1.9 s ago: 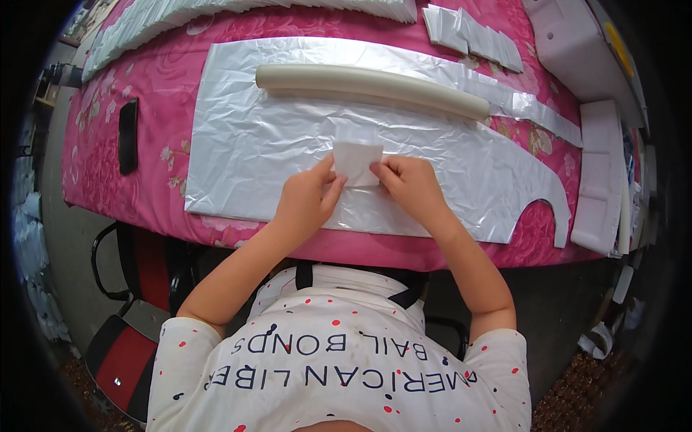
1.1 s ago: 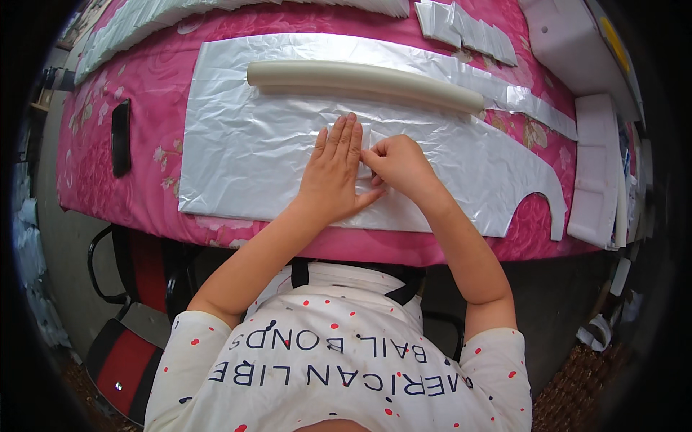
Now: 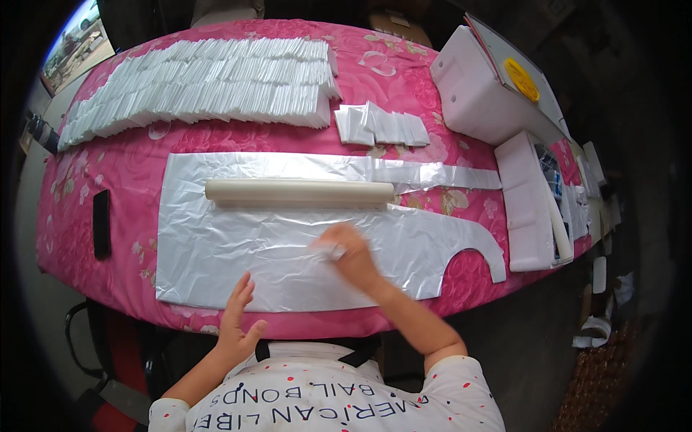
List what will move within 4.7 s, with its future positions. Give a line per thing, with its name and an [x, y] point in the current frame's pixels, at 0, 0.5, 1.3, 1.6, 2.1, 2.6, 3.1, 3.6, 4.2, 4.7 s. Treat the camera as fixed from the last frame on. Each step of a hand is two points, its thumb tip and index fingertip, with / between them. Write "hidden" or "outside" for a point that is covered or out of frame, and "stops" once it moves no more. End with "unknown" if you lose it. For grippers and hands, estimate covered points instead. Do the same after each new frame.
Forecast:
off-white plastic tube: [299, 192] [299, 192] [299, 192] [302, 192] [315, 230] [353, 261] [360, 263] [364, 262] [361, 261] [356, 261]
thin white plastic apron: [330, 249] [412, 132] [420, 131] stops
thin white plastic apron: [297, 232] [297, 232] [297, 232] [297, 232] [297, 232] [297, 232] [314, 235] [294, 233] stops
left hand: [265, 322]/[256, 283] [258, 325]/[249, 289] [287, 275]/[292, 243] [295, 224]/[302, 188] [297, 233]/[318, 220] [351, 270]/[363, 263] [358, 270]/[374, 265] [301, 268]/[303, 274] [285, 258]/[295, 235] [341, 272]/[344, 236]
right hand: [323, 256]/[318, 245] [426, 140]/[420, 132] [402, 197]/[403, 181] [407, 185]/[406, 179] [474, 187]/[478, 180] [457, 245]/[463, 229] [471, 254]/[476, 256] [340, 336]/[340, 314] [354, 333]/[371, 328] [356, 246]/[370, 265]

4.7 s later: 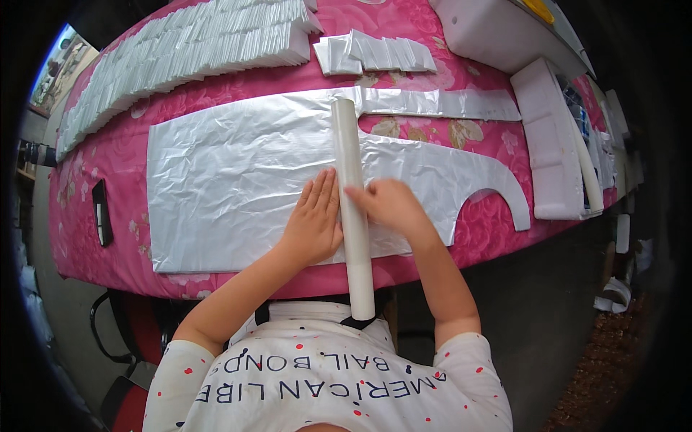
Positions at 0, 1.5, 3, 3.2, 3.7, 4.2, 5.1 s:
off-white plastic tube: [353, 205] [357, 204] [185, 225] [166, 217] [171, 215] [182, 207] [198, 211]
thin white plastic apron: [297, 181] [284, 176] [211, 189] [192, 183] [200, 167] [215, 155] [238, 158]
left hand: [336, 219]/[336, 178] [339, 220]/[337, 180] [152, 296]/[158, 276] [191, 288]/[162, 272] [202, 294]/[196, 269] [215, 294]/[209, 267] [186, 296]/[234, 276]
right hand: [348, 189]/[370, 208] [178, 259]/[166, 222] [177, 247]/[159, 221] [142, 239]/[129, 209] [172, 224]/[181, 211] [197, 250]/[194, 229] [209, 264]/[201, 247]

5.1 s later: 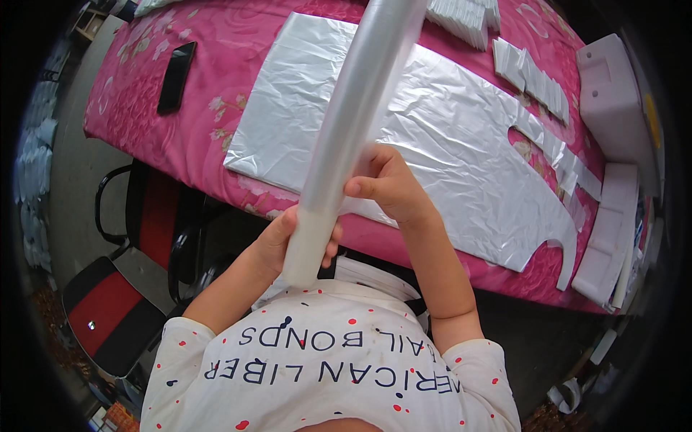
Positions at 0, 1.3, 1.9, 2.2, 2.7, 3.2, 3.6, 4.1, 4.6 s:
off-white plastic tube: [348, 124] [339, 208] [325, 239] [355, 254] [406, 173] [406, 173] [499, 149] [419, 196] [451, 98]
thin white plastic apron: [362, 92] [373, 177] [463, 159] [449, 163] [432, 140] [420, 139] [418, 146] [412, 158] [410, 169]
left hand: [278, 213]/[340, 212] [303, 245]/[318, 254] [284, 277]/[292, 272] [281, 281]/[290, 254] [373, 247]/[408, 218] [385, 270]/[410, 231] [384, 278]/[416, 242] [379, 252]/[408, 238] [374, 251]/[402, 240]
right hand: [345, 191]/[334, 165] [431, 119]/[426, 124] [527, 121]/[523, 128] [518, 117]/[515, 120] [470, 94]/[467, 97] [433, 164]/[445, 129] [501, 173]/[512, 149] [433, 212]/[425, 185] [467, 116]/[463, 86]

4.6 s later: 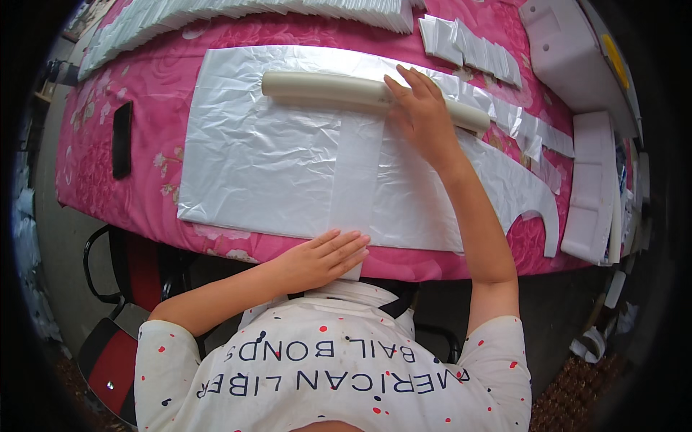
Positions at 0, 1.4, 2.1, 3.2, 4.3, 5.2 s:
thin white plastic apron: [355, 178] [362, 155] [362, 157] [354, 166] [336, 171] [506, 64]
left hand: [338, 268]/[362, 250] [362, 222]/[355, 169] [339, 184]/[354, 159] [338, 174]/[320, 126] [276, 256]/[283, 247] [304, 248]/[302, 219]
right hand: [401, 109]/[388, 79] [369, 175]/[372, 187] [381, 180]/[370, 156] [367, 168]/[374, 184] [301, 186]/[309, 141] [516, 74]/[514, 70]

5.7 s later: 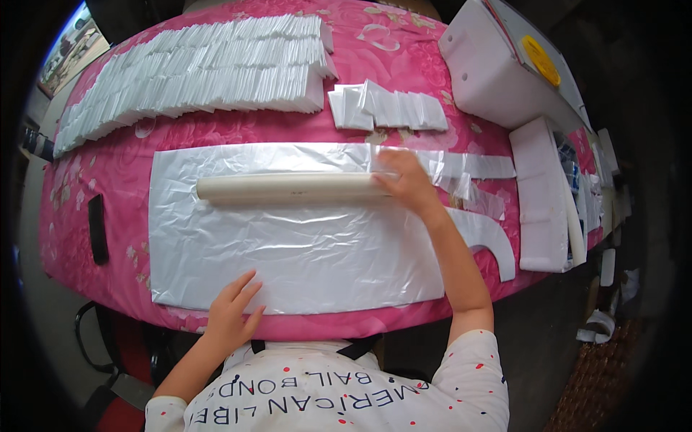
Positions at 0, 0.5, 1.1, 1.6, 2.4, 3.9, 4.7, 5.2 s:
off-white plastic tube: [295, 188] [316, 238] [357, 251] stops
thin white plastic apron: [297, 229] [297, 229] [324, 229] [296, 230] [293, 226] [303, 225] [278, 220] [283, 228]
left hand: [260, 310]/[257, 284] [341, 287]/[338, 241] [365, 305]/[377, 264] [262, 261]/[265, 259] [250, 243]/[262, 222] [336, 262]/[337, 227] [334, 258]/[333, 222] [318, 159]/[342, 170]
right hand: [375, 179]/[381, 159] [398, 275]/[400, 247] [491, 244]/[494, 244] [346, 335]/[357, 316] [345, 337]/[361, 334] [526, 147]/[520, 132] [199, 289]/[184, 247] [370, 292]/[367, 266]

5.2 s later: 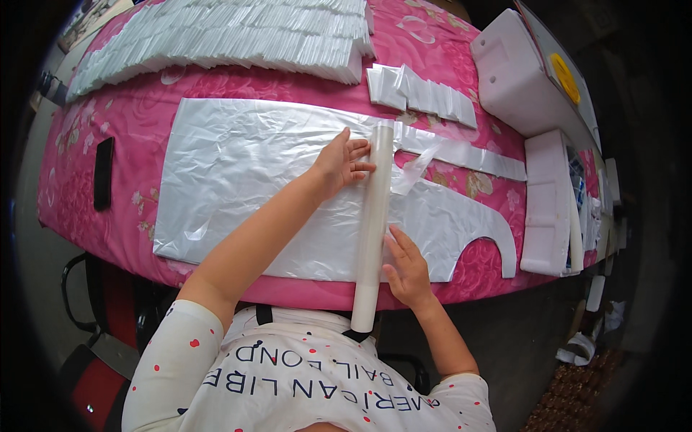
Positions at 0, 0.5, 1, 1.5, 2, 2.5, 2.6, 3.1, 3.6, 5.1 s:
off-white plastic tube: [374, 225] [278, 212] [184, 204] [181, 211] [246, 214] [256, 230] [255, 244] [249, 257] [259, 286] [317, 220]
thin white plastic apron: [303, 192] [280, 188] [186, 181] [180, 185] [253, 180] [270, 197] [268, 212] [263, 228] [351, 186] [305, 183]
left hand: [350, 128]/[368, 144] [196, 173]/[218, 164] [187, 275]/[158, 252] [165, 317]/[213, 280] [213, 252]/[243, 250] [245, 277]/[248, 280] [240, 290]/[244, 292] [229, 303]/[249, 306] [229, 329]/[241, 324] [305, 309]/[309, 260]
right hand: [383, 264]/[385, 237] [232, 309]/[213, 277] [174, 224]/[161, 199] [170, 166]/[183, 144] [226, 193]/[245, 178] [258, 182]/[279, 168] [305, 146]/[320, 138] [305, 159]/[304, 167] [403, 127]/[404, 130] [335, 234]/[332, 207]

